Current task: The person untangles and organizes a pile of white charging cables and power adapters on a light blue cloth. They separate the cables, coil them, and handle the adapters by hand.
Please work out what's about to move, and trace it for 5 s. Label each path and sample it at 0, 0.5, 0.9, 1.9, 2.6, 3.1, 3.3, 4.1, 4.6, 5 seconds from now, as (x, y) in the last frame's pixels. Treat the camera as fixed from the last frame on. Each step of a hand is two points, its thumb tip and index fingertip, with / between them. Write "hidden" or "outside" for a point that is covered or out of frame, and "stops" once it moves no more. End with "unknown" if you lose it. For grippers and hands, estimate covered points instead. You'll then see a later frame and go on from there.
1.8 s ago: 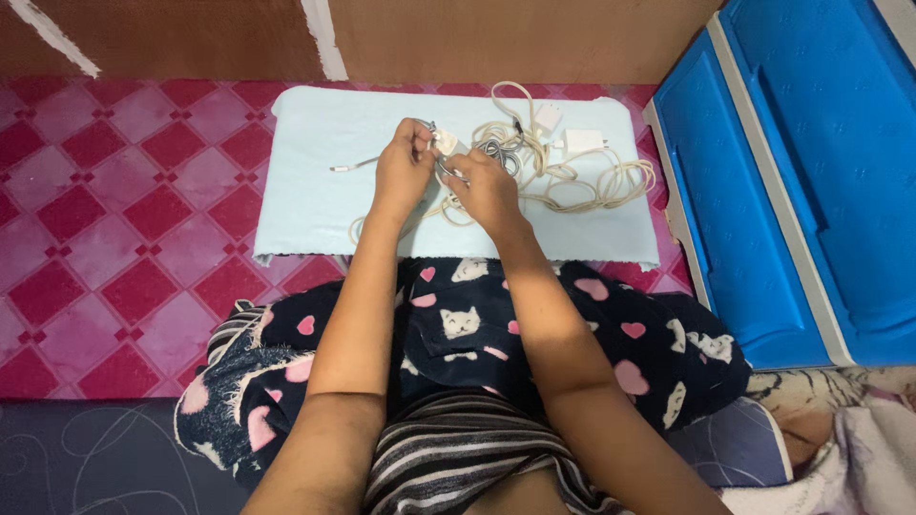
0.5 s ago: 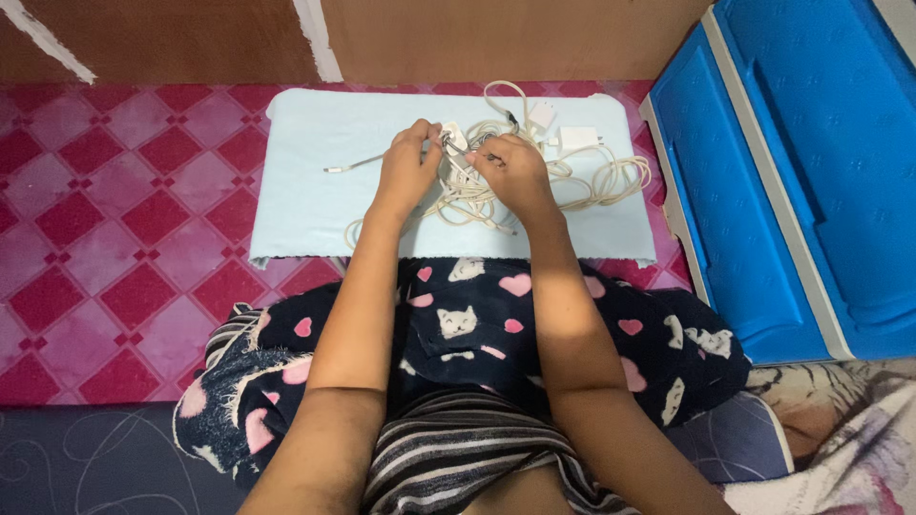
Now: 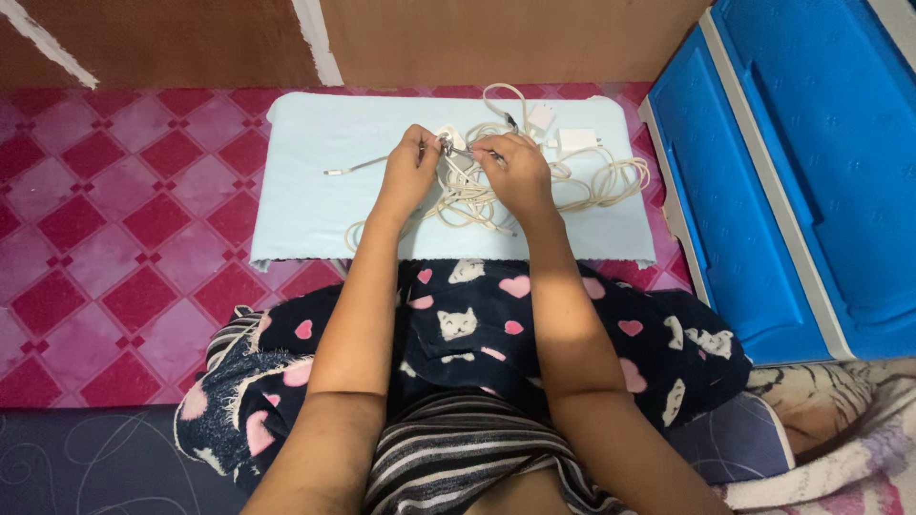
grey braided charging cable: (454, 149) (450, 152) (452, 145) (456, 139) (505, 126) (498, 101) (486, 107) (478, 129) (443, 133) (428, 114)
white USB power adapter: hidden hidden hidden (456, 158) (463, 144) (465, 119) (466, 109) (510, 105) (533, 126) (530, 144)
thick white cable with plug: (449, 139) (449, 139) (449, 139) (433, 144) (429, 143) (410, 150) (426, 163) (463, 149) (422, 86) (402, 64)
left hand: (438, 142)/(433, 149) (437, 141)/(437, 147) (436, 144)/(430, 145) (425, 152)/(421, 152) (414, 143)/(412, 145) (385, 143)/(381, 144) (397, 125)/(388, 120) (452, 150)/(449, 153) (408, 93)/(413, 99) (380, 71)/(389, 76)
right hand: (476, 155)/(476, 147) (446, 164)/(447, 144) (473, 153)/(470, 140) (480, 124)/(482, 126) (521, 49)/(511, 61) (549, 18)/(531, 28) (543, 12)/(525, 21) (547, 10)/outside (560, 46)/(581, 39) (545, 63)/(567, 42)

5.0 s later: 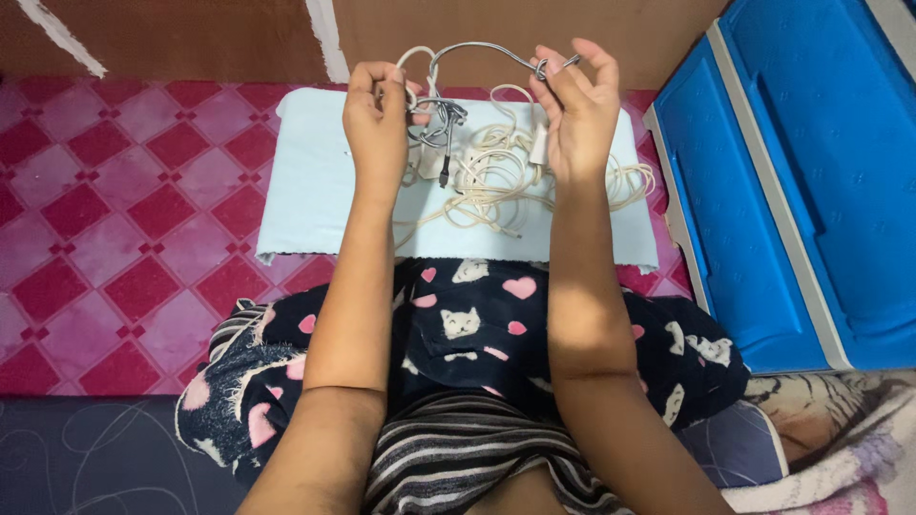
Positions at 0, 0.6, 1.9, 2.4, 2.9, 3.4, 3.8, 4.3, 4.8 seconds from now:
grey braided charging cable: (439, 114) (439, 113) (465, 146) (469, 157) (471, 162) (460, 149) (441, 119) (451, 122) (464, 122)
white USB power adapter: (540, 146) (497, 169) (508, 171) (512, 171) (511, 171) (510, 169) (497, 166) (490, 180) (502, 176)
thick white cable with plug: (415, 64) (408, 68) (449, 98) (460, 108) (466, 126) (446, 98) (400, 79) (416, 87) (424, 92)
left hand: (394, 70)/(402, 76) (389, 74)/(398, 76) (430, 95)/(445, 94) (447, 102)/(460, 101) (460, 111)/(474, 110) (423, 92)/(440, 90) (372, 83)/(392, 76) (390, 88)/(409, 83) (397, 95)/(408, 82)
right hand: (557, 66)/(579, 47) (517, 101)/(513, 85) (522, 108)/(524, 94) (513, 115)/(518, 94) (504, 120)/(510, 96) (517, 111)/(525, 77) (510, 122)/(510, 99) (485, 134)/(488, 120) (542, 96)/(532, 95)

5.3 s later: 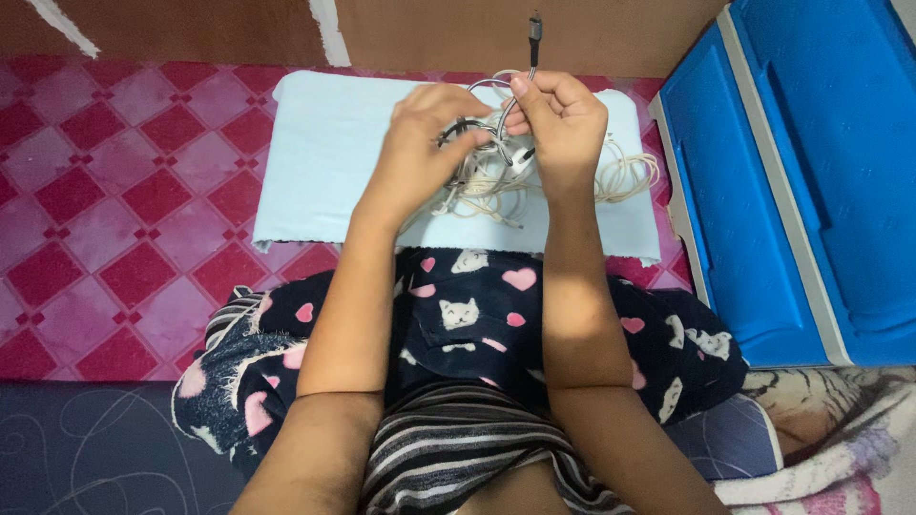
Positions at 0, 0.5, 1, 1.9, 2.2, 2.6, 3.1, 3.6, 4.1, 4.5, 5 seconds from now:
thick white cable with plug: (439, 126) (454, 178) (455, 169) (457, 175) (459, 171) hidden hidden hidden hidden hidden hidden
left hand: (483, 137)/(480, 115) (471, 120)/(465, 118) (461, 114)/(456, 114) (463, 115)/(456, 111) (458, 110)/(449, 106) (464, 116)/(453, 112) (454, 115)/(443, 114) (461, 122)/(450, 118) (449, 115)/(439, 110) (459, 118)/(452, 109) (441, 104)/(435, 72)
right hand: (518, 81)/(516, 81) (509, 98)/(510, 80) (485, 129)/(491, 110) (496, 121)/(501, 111) (502, 118)/(506, 108) (483, 125)/(492, 99) (513, 111)/(518, 106) (489, 118)/(496, 112) (501, 117)/(509, 108) (489, 122)/(496, 107) (519, 107)/(521, 99)

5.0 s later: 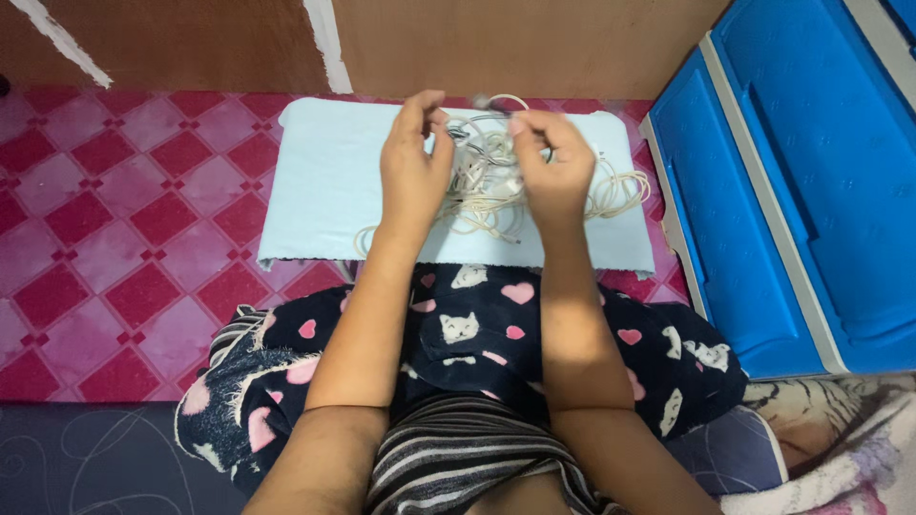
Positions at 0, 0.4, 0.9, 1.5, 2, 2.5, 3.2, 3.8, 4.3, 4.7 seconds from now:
grey braided charging cable: (472, 132) (455, 124) (438, 120) (439, 123) (452, 130) (470, 125) (461, 111) (442, 84) (407, 77) (379, 81)
thick white cable with plug: hidden (446, 111) (446, 108) (441, 105) (455, 115) (469, 101) (464, 89) (468, 84) (427, 90) (397, 101)
left hand: (441, 123)/(436, 94) (421, 109)/(425, 93) (410, 109)/(414, 96) (405, 113)/(409, 97) (427, 126)/(427, 105) (468, 151)/(468, 156) (468, 132)/(468, 128) (452, 115)/(443, 95) (406, 105)/(402, 81) (365, 101)/(366, 82)
right hand: (516, 125)/(518, 118) (571, 108)/(578, 100) (546, 166)/(543, 161) (498, 153)/(500, 144) (482, 151)/(484, 146) (502, 139)/(498, 137) (487, 141)/(485, 138) (475, 148)/(479, 138) (424, 165)/(428, 151) (394, 180)/(398, 168)

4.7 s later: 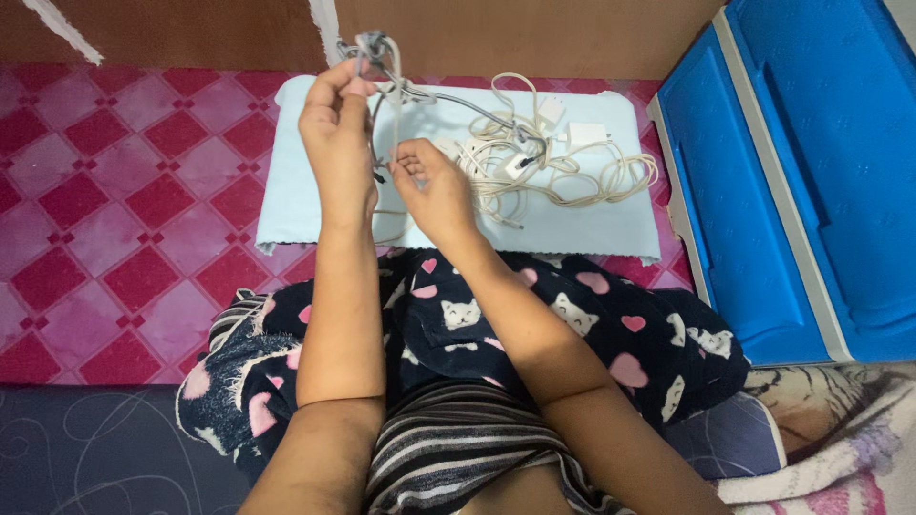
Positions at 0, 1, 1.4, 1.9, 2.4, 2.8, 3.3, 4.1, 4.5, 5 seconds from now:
grey braided charging cable: (376, 61) (352, 63) (369, 60) (379, 56) (394, 56) (402, 59) (406, 72) (415, 77) (410, 79) (391, 80)
white USB power adapter: (517, 166) (509, 165) (507, 136) (513, 83) (554, 58) (554, 91) (513, 149) (504, 161) (498, 174) (498, 174)
thick white cable with plug: (395, 83) (394, 83) (403, 80) (408, 81) (416, 80) (426, 80) (441, 86) (445, 88) (443, 90) (425, 84)
left hand: (361, 83)/(363, 63) (349, 83)/(342, 61) (357, 86)/(351, 63) (357, 82)/(354, 58) (368, 81)/(365, 57) (378, 84)/(376, 57) (379, 89)/(385, 59) (384, 92)/(391, 64) (387, 94)/(390, 63) (370, 82)/(359, 43)
right hand: (393, 167)/(396, 154) (502, 167)/(521, 119) (525, 116)/(522, 118) (548, 76)/(542, 69) (595, 50)/(588, 40) (593, 69)/(585, 71) (534, 124)/(532, 128) (574, 122)/(583, 102) (589, 106)/(594, 81) (608, 89)/(609, 67)

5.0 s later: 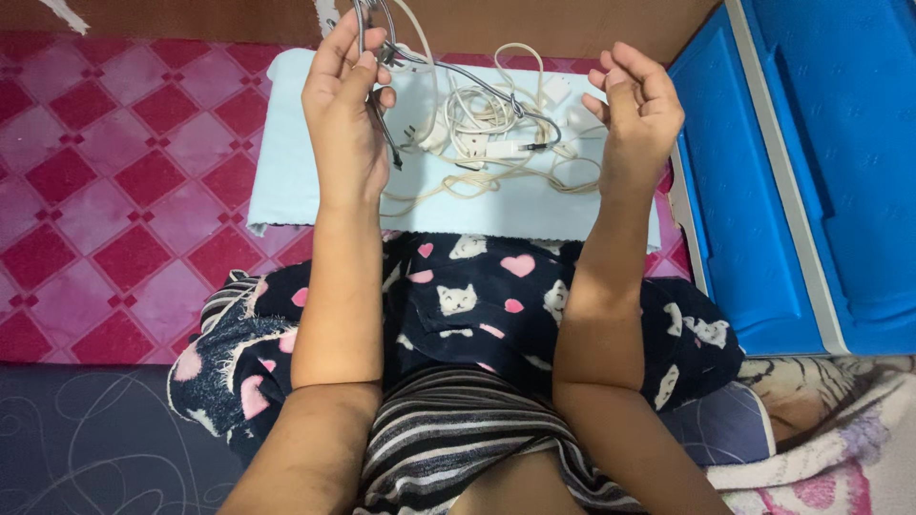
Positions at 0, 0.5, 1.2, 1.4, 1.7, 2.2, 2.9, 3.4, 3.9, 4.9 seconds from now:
grey braided charging cable: (392, 54) (408, 57) (479, 63) (476, 60) (495, 78) (508, 77) (494, 66) (490, 71) (495, 92) (469, 99)
thick white cable with plug: (428, 60) (442, 62) (496, 58) (469, 66) (493, 84) (502, 86) (476, 78) (470, 84) (477, 117) (450, 117)
left hand: (370, 56)/(359, 14) (384, 53)/(381, 17) (445, 84)/(477, 69) (452, 90)/(460, 77) (419, 86)/(408, 66) (476, 121)/(468, 105) (426, 70)/(418, 56) (429, 81)/(420, 63) (456, 97)/(454, 83) (435, 92)/(432, 86)
right hand: (617, 71)/(618, 47) (540, 88)/(536, 67) (474, 114)/(474, 96) (505, 102)/(499, 93) (553, 87)/(540, 77) (569, 87)/(556, 76) (584, 80)/(574, 72) (571, 81)/(561, 75) (557, 86)/(548, 80) (550, 107)/(549, 94)

